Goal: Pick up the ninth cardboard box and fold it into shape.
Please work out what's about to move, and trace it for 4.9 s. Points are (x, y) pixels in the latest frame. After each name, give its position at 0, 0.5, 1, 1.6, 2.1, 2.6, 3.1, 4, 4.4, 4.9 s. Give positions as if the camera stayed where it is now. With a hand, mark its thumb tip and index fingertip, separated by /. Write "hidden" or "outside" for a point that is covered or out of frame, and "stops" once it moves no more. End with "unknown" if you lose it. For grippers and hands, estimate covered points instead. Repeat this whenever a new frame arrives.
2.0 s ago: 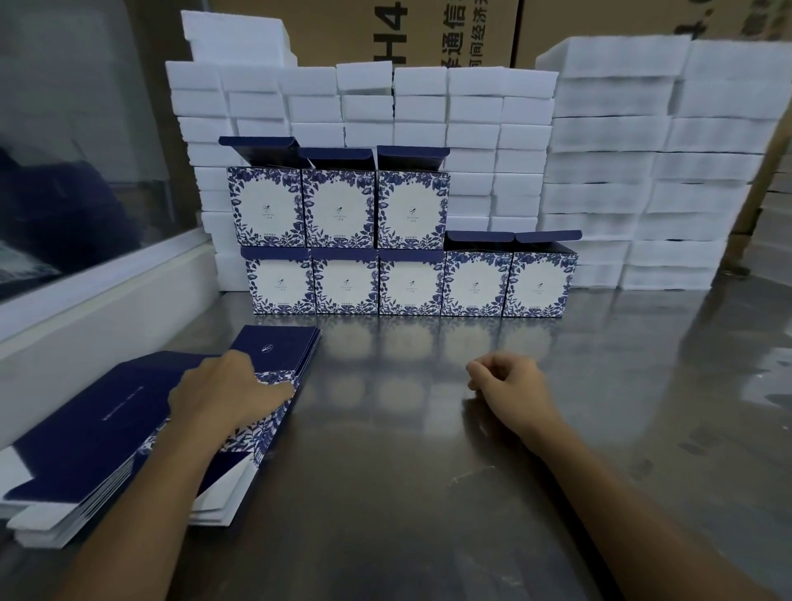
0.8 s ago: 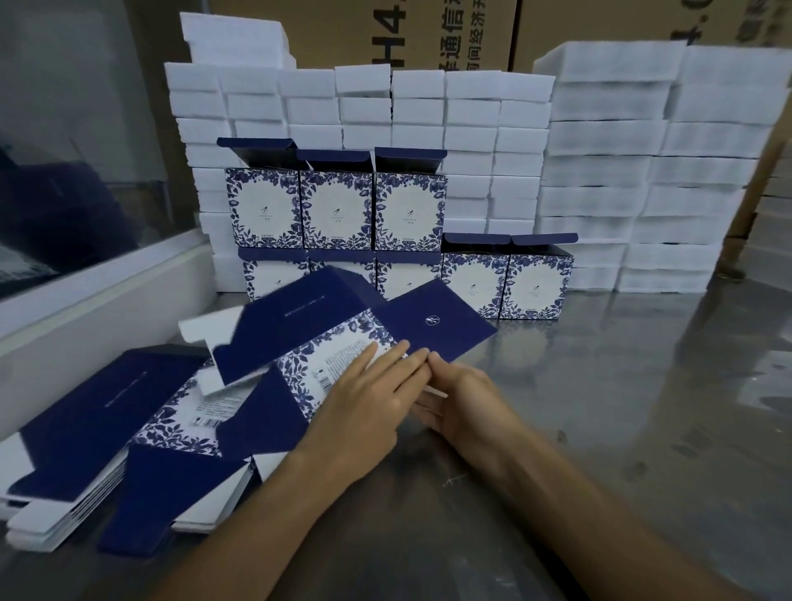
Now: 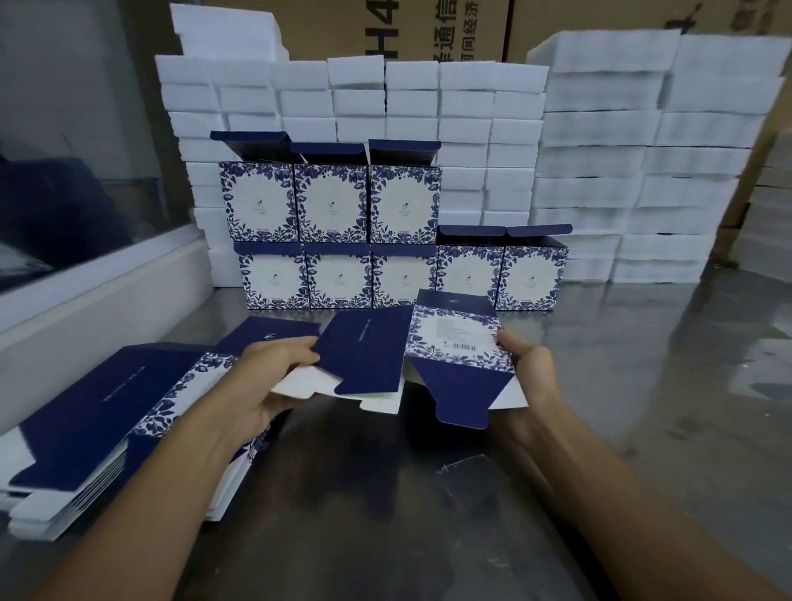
navy and white floral cardboard box: (408, 353) (419, 321) (416, 340) (421, 341) (403, 327) (386, 317) (397, 317) (398, 302) (398, 301) (401, 310)
left hand: (317, 357)/(323, 339) (400, 335)/(425, 355) (364, 343)/(351, 323) (383, 352)/(375, 335) (330, 319)/(340, 350) (315, 317)/(324, 328) (333, 318)/(342, 324) (382, 354)/(389, 395) stops
right hand: (493, 339)/(475, 324) (435, 310)/(429, 292) (503, 325)/(490, 318) (474, 297)/(444, 300) (484, 306)/(464, 322) (446, 370)/(427, 337) (439, 338)/(440, 345) (416, 342)/(426, 370) (407, 350)/(406, 399) (438, 336)/(434, 380)

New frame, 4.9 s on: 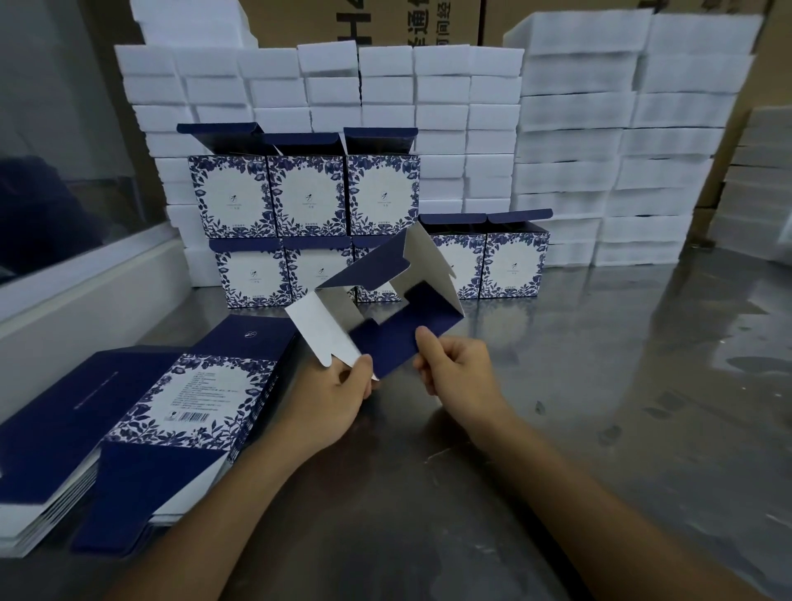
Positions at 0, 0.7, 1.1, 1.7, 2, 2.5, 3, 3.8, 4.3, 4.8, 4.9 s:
navy and white floral cardboard box: (381, 301) (388, 326) (374, 328) (380, 333) (379, 330) (374, 330) (398, 336) (394, 337) (399, 333) (385, 328) (381, 327)
left hand: (362, 353)/(369, 389) (352, 363)/(333, 339) (356, 317)/(351, 316) (367, 314)/(355, 330) (367, 314)/(356, 323) (358, 318)/(350, 326) (354, 330)/(346, 330) (361, 356)/(334, 388) (368, 383)/(348, 392) (364, 328)/(362, 315) (360, 327)/(362, 316)
right hand: (420, 326)/(417, 370) (446, 307)/(446, 287) (434, 307)/(425, 284) (426, 323)/(429, 330) (418, 346)/(432, 363) (405, 370)/(419, 308) (441, 299)/(446, 326) (431, 303)/(441, 325) (454, 299)/(433, 307) (400, 323)/(400, 317) (387, 329)/(377, 321)

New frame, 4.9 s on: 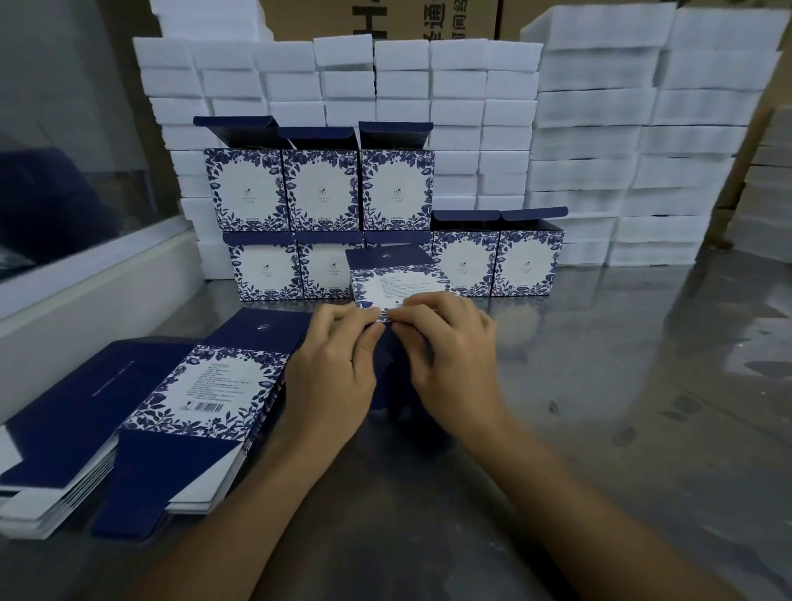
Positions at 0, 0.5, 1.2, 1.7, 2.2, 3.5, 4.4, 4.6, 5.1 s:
navy and white floral cardboard box: (396, 322) (400, 327) (402, 326) (392, 314) (392, 308) (397, 329) (405, 327) (413, 328) (427, 333)
left hand: (375, 322)/(376, 311) (370, 320)/(371, 315) (392, 357)/(364, 304) (392, 338)/(337, 298) (357, 327)/(330, 306) (408, 401)/(365, 299) (414, 346)/(357, 269) (427, 360)/(389, 265) (390, 311)/(386, 322)
right hand: (402, 324)/(392, 317) (424, 316)/(422, 315) (418, 351)/(436, 299) (427, 321)/(437, 312) (438, 322)/(452, 356) (462, 334)/(465, 362) (445, 311)/(436, 324) (470, 287)/(427, 303) (473, 272)/(461, 295)

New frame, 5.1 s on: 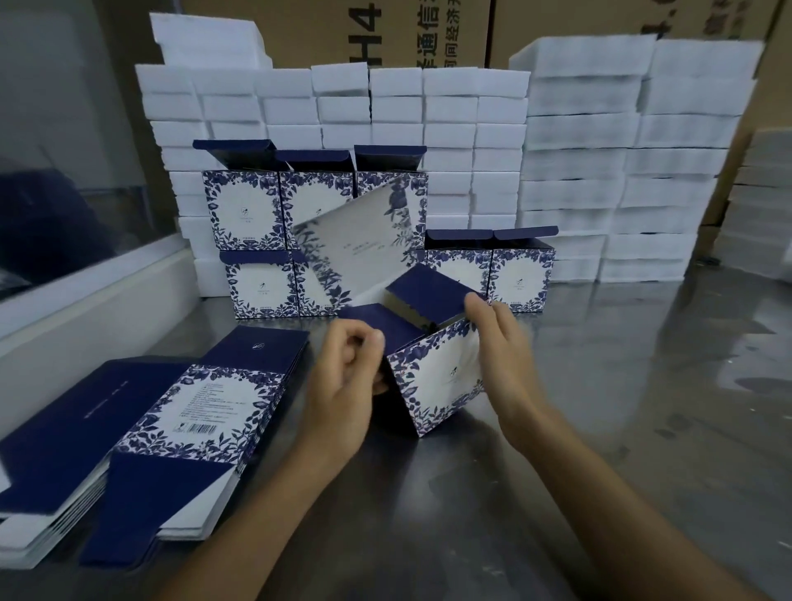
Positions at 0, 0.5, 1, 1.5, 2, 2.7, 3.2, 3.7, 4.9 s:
navy and white floral cardboard box: (421, 353) (407, 355) (404, 354) (413, 353) (398, 363) (399, 368) (417, 369) (404, 366) (414, 355)
left hand: (384, 332)/(380, 343) (331, 359)/(336, 383) (362, 363)/(356, 394) (384, 354)/(374, 377) (328, 338)/(355, 344) (380, 369)/(337, 302) (370, 345)/(374, 316) (374, 341)/(374, 324) (362, 355)/(342, 308)
right hand: (466, 293)/(454, 315) (442, 311)/(441, 301) (425, 317)/(441, 297) (446, 302)/(454, 300) (454, 324)/(460, 325) (464, 309)/(459, 318) (475, 305)/(461, 312) (390, 339)/(390, 334) (473, 326)/(487, 296)

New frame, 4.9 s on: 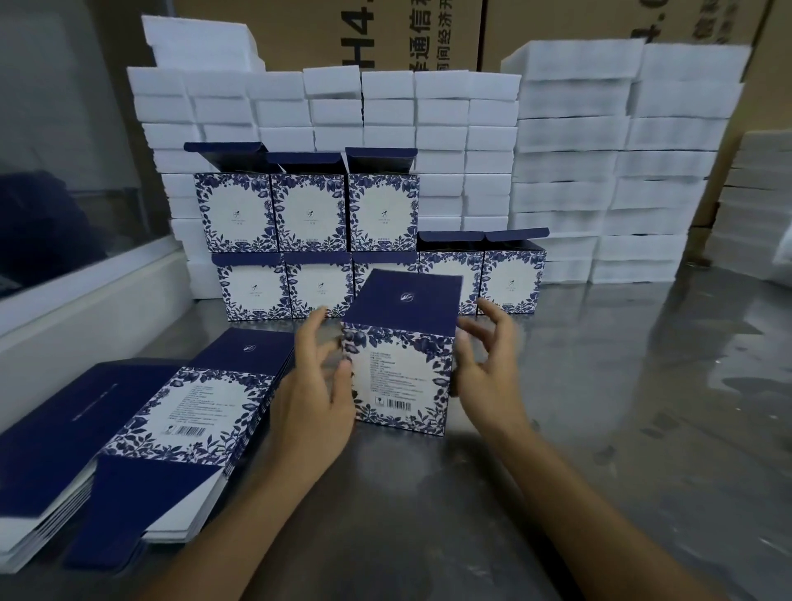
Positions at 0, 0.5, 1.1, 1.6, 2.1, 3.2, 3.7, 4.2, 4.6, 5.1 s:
navy and white floral cardboard box: (402, 357) (397, 359) (395, 372) (400, 372) (391, 367) (394, 354) (429, 332) (481, 205) (463, 181) (455, 209)
left hand: (351, 357)/(330, 310) (336, 347)/(354, 348) (302, 330)/(303, 305) (351, 345)/(359, 324) (360, 354)/(362, 331) (371, 362)/(361, 308) (352, 375)/(350, 352) (277, 385)/(250, 360) stops
right hand: (462, 327)/(475, 298) (468, 331)/(449, 340) (441, 332)/(482, 272) (428, 329)/(433, 317) (386, 342)/(378, 334) (422, 339)/(433, 307) (398, 364)/(485, 280) (444, 219)/(529, 169) (424, 193)/(494, 148) (422, 224)/(474, 185)

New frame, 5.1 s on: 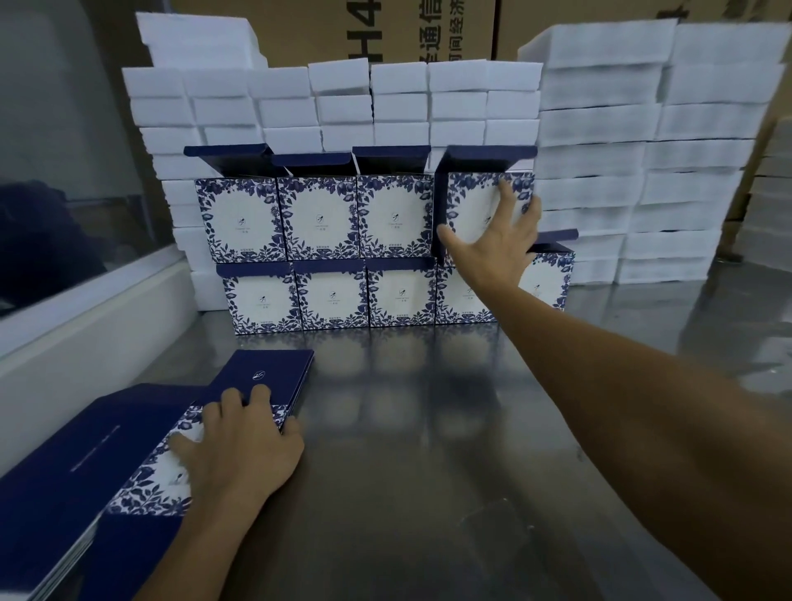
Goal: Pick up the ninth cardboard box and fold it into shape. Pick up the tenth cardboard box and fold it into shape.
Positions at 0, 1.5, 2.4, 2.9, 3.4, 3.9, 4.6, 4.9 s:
navy and white floral cardboard box: (148, 456) (155, 459) (402, 390) (421, 395) (432, 374) (416, 408) (440, 395) (437, 384)
left hand: (289, 407)/(264, 382) (276, 413)/(281, 394) (306, 372)/(292, 354) (317, 382)/(330, 351) (320, 356)/(343, 357) (381, 371)/(430, 355) (353, 405)/(344, 363) (377, 367)/(394, 352)
right hand: (442, 227)/(499, 184) (447, 385)/(451, 396) (486, 338)/(481, 358) (497, 355)/(472, 362) (545, 315)/(505, 315) (407, 365)/(394, 323) (551, 330)/(511, 331) (504, 317)/(460, 313)

